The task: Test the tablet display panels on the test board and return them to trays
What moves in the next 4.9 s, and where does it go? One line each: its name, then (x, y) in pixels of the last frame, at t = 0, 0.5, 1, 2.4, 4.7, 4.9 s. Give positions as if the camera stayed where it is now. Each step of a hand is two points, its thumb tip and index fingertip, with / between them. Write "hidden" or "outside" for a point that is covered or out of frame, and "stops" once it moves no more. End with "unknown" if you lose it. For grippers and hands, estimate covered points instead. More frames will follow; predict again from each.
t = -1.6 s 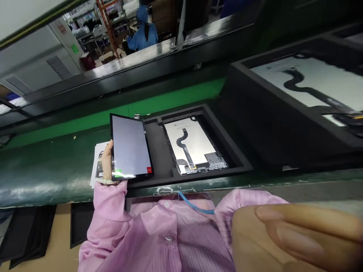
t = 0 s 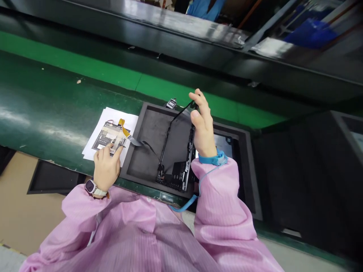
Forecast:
tablet display panel: (179, 147) (190, 152) (164, 148) (110, 59) stops
tablet display panel: (226, 150) (226, 150) (226, 150) (226, 150) (215, 158) (214, 159)
orange flex cable: (123, 127) (123, 127) (127, 132) hidden (125, 104) (125, 104)
left hand: (117, 156)/(122, 147) (117, 156)/(121, 144) (127, 123)/(130, 125) (134, 131)/(130, 137) (163, 70)/(161, 71) (191, 150)/(188, 137)
right hand: (193, 113)/(188, 94) (210, 128)/(215, 109) (190, 136)/(188, 129) (135, 137)/(134, 140) (230, 177)/(236, 170) (231, 174)/(239, 167)

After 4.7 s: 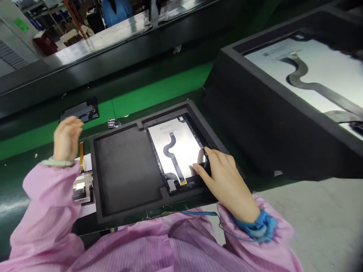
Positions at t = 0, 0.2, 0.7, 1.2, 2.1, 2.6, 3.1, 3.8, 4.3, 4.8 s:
tablet display panel: (177, 151) (177, 153) (187, 152) (110, 188) (126, 170) (130, 168) (127, 170) stops
orange flex cable: (82, 155) (82, 155) (82, 155) (82, 155) (83, 156) (77, 158) (85, 163) (102, 174) (105, 175) (100, 174)
left hand: (81, 121)/(85, 118) (143, 166)/(142, 151) (154, 163)/(153, 153) unknown
right hand: (195, 163)/(201, 149) (194, 160)/(202, 145) (210, 158)/(212, 135) (103, 219)/(95, 201) (151, 179)/(142, 163) (124, 176)/(119, 156) (109, 167)/(109, 162) (109, 174)/(113, 178) stops

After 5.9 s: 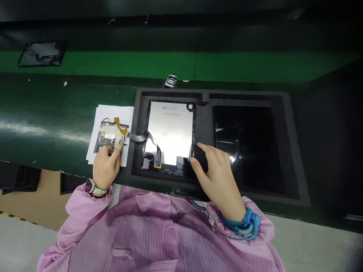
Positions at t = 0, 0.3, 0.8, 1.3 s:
tablet display panel: (168, 138) (170, 137) (170, 134) (136, 125)
left hand: (117, 153)/(121, 143) (115, 154)/(121, 143) (156, 168)/(154, 154) (130, 124)/(126, 100)
right hand: (193, 159)/(195, 144) (191, 159)/(191, 145) (189, 158)/(191, 144) (141, 177)/(134, 134)

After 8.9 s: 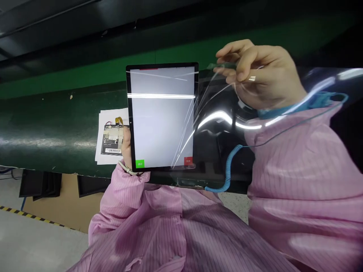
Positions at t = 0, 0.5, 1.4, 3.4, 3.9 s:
tablet display panel: (162, 117) (163, 118) (160, 121) (199, 124) (176, 128)
clear protective film: (250, 113) (259, 109) (162, 116) hidden hidden
left hand: (123, 124)/(139, 119) (125, 123)/(139, 118) (129, 131)/(143, 120) (119, 157)/(123, 146) (125, 130)/(125, 123)
right hand: (222, 79)/(241, 81) (218, 77)/(236, 75) (155, 130)/(148, 121) (205, 91)/(200, 81) (192, 114)/(188, 98)

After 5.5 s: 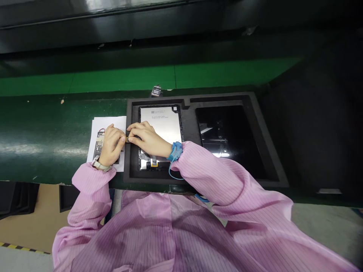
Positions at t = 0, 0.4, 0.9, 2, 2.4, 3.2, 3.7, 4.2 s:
tablet display panel: (161, 136) (158, 137) (159, 137) (134, 60) (113, 66) stops
tablet display panel: (228, 140) (228, 140) (228, 140) (224, 138) (256, 133) (204, 136) (162, 141) (159, 143)
orange flex cable: (125, 138) (114, 113) (114, 113) (114, 113) (114, 113) (114, 113) (112, 110) (115, 113)
left hand: (124, 136)/(123, 143) (139, 151)/(130, 128) (140, 142)/(128, 129) (128, 52)/(126, 49) (159, 139)/(155, 122) (147, 126)/(150, 119) (115, 115)/(107, 105) (114, 123)/(107, 107)
right hand: (128, 138)/(131, 144) (170, 103)/(170, 105) (167, 93)/(170, 104) (198, 149)/(211, 132) (242, 148)/(237, 128) (251, 142)/(237, 146) (182, 151)/(175, 145) (152, 142)/(154, 119)

